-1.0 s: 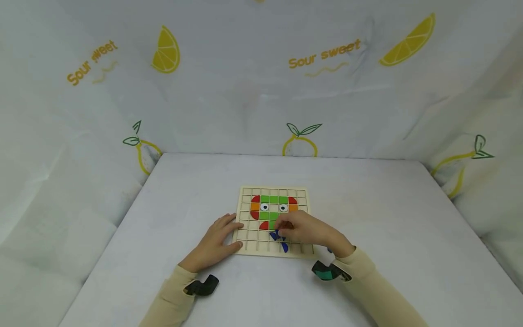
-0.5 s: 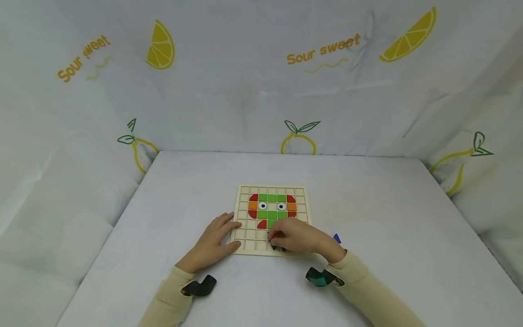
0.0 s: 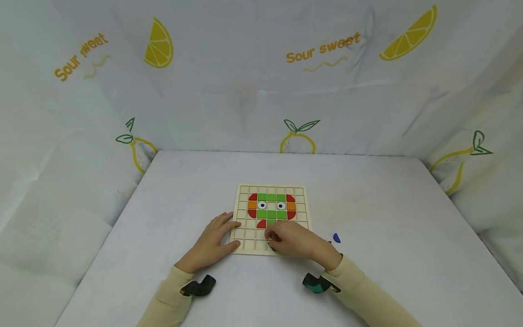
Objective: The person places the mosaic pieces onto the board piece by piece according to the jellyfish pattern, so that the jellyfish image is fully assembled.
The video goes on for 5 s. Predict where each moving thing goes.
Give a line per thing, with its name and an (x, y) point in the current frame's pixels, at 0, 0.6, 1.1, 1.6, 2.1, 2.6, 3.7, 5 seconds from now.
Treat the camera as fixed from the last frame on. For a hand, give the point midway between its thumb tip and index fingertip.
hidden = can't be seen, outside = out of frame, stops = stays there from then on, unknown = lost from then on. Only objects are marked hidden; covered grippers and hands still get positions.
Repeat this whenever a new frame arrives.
blue semicircle mosaic piece: (336, 238) (336, 238) (329, 225) (323, 214) (294, 209) (270, 227) (259, 233) (259, 233)
right hand: (273, 243) (315, 230) (337, 236) (327, 222) (299, 212) (276, 226) (266, 230) (274, 233)

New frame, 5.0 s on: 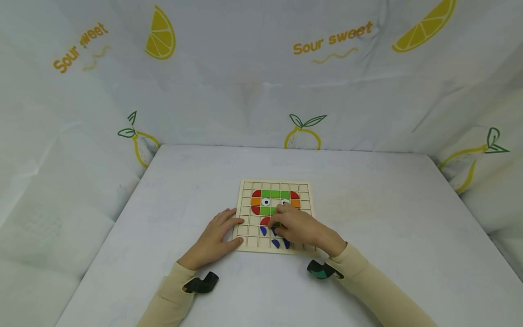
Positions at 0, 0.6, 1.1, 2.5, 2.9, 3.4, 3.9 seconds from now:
blue semicircle mosaic piece: hidden hidden hidden (335, 241) (329, 232) (321, 222) (295, 220)
right hand: (278, 232) (281, 247) (290, 239) (337, 247) (337, 243) (325, 226) (298, 221)

